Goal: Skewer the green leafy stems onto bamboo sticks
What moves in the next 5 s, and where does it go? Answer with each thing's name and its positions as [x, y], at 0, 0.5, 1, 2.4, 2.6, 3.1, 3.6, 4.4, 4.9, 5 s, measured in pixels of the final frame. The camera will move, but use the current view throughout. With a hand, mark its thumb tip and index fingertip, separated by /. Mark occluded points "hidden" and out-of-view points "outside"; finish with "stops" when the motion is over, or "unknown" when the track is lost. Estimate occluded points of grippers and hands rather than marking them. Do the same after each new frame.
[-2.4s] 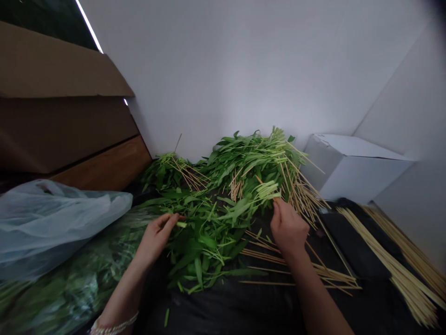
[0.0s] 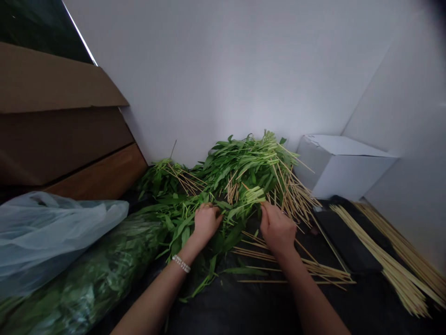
bamboo skewer threaded with greens: [254, 195] [250, 197] [224, 218] [221, 221] [220, 223] [220, 224] [220, 224] [189, 205] [231, 152] [239, 148]
green leafy stem: [216, 214] [182, 197] [203, 222] [206, 227] [206, 230] [207, 231] [208, 231] hidden hidden hidden
left hand: [222, 214]/[219, 214] [184, 184]/[188, 186] [205, 212]/[205, 207] [207, 215]/[208, 211] [208, 217]/[208, 215] [210, 218]/[210, 217] [212, 220]/[212, 220] [186, 204]/[185, 202] [215, 225]/[216, 216] [219, 233]/[219, 217]
right hand: [263, 208]/[261, 203] [262, 210]/[258, 204] [238, 227]/[232, 219] [237, 231]/[229, 224] [236, 231]/[230, 223] [236, 230]/[229, 225] [235, 232]/[230, 229] [239, 222]/[237, 217] [257, 212]/[251, 210] [258, 212]/[252, 209]

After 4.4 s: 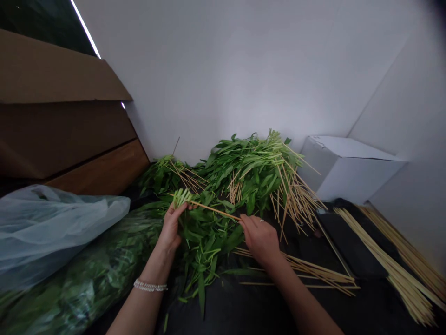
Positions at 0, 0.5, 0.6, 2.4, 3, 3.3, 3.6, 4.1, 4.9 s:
bamboo skewer threaded with greens: [192, 203] [236, 150] [245, 146] [175, 163] hidden hidden hidden hidden hidden
left hand: [189, 202]/[188, 199] [218, 224]/[218, 215] [221, 232]/[222, 217] [193, 173]/[190, 170] [207, 207]/[209, 208] [220, 218]/[222, 222] [229, 235]/[228, 234] [228, 237]/[228, 238] [230, 236]/[229, 239]
right hand: [242, 222]/[240, 217] [261, 213]/[255, 210] [262, 212]/[256, 209] [232, 235]/[226, 227] [259, 230]/[258, 232] [260, 237]/[258, 238] [260, 236]/[257, 238] [264, 230]/[260, 230] [374, 236]/[371, 238]

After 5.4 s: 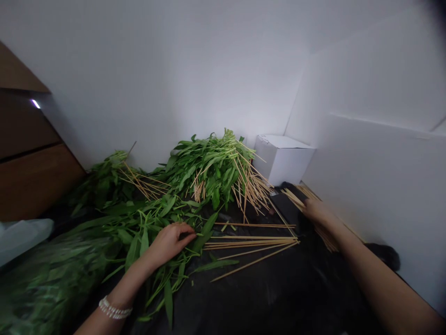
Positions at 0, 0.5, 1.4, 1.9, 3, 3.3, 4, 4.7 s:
small bunch of bamboo sticks: [317, 210] [329, 207] [250, 241] [242, 229] [254, 234] stops
single bamboo stick: hidden hidden hidden hidden [214, 211] [212, 221] stops
green leafy stem: hidden hidden [191, 240] [175, 228] [170, 224] [167, 225] [168, 230] [167, 229]
left hand: [195, 235]/[195, 238] [195, 235]/[195, 238] [195, 236]/[196, 238] [183, 221]/[183, 221] [175, 213]/[177, 211] [171, 211]/[173, 209] [176, 212]/[177, 209] [175, 212]/[174, 209]
right hand: [301, 206]/[303, 209] [317, 203]/[314, 202] [250, 240]/[241, 240] [234, 222]/[236, 228] [203, 211]/[197, 204] [205, 220]/[194, 212] stops

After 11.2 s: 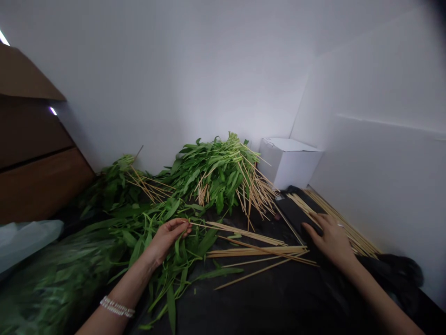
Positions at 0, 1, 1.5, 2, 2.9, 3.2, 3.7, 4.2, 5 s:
right hand: [306, 224]/[309, 213] [292, 212]/[289, 204] [310, 227]/[303, 219] [302, 231]/[296, 220] [309, 228]/[303, 220] [309, 235]/[303, 224] [312, 237]/[305, 225] [220, 248]/[222, 237] [188, 222]/[185, 217]

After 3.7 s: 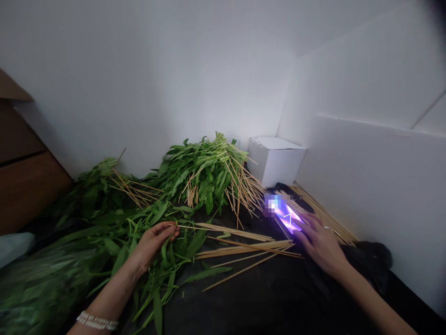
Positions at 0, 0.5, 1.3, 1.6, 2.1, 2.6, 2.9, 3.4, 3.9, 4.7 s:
left hand: [178, 226]/[177, 224] [173, 226]/[173, 223] [168, 224]/[167, 222] [169, 225]/[168, 222] [174, 227]/[173, 224] stops
right hand: [295, 231]/[289, 220] [205, 249]/[208, 239] [173, 225]/[170, 220] [178, 227]/[179, 230] [180, 227]/[182, 231] [284, 217]/[278, 204] [306, 232]/[301, 218] [301, 230]/[296, 219] [299, 231]/[296, 219] [302, 230]/[302, 213]

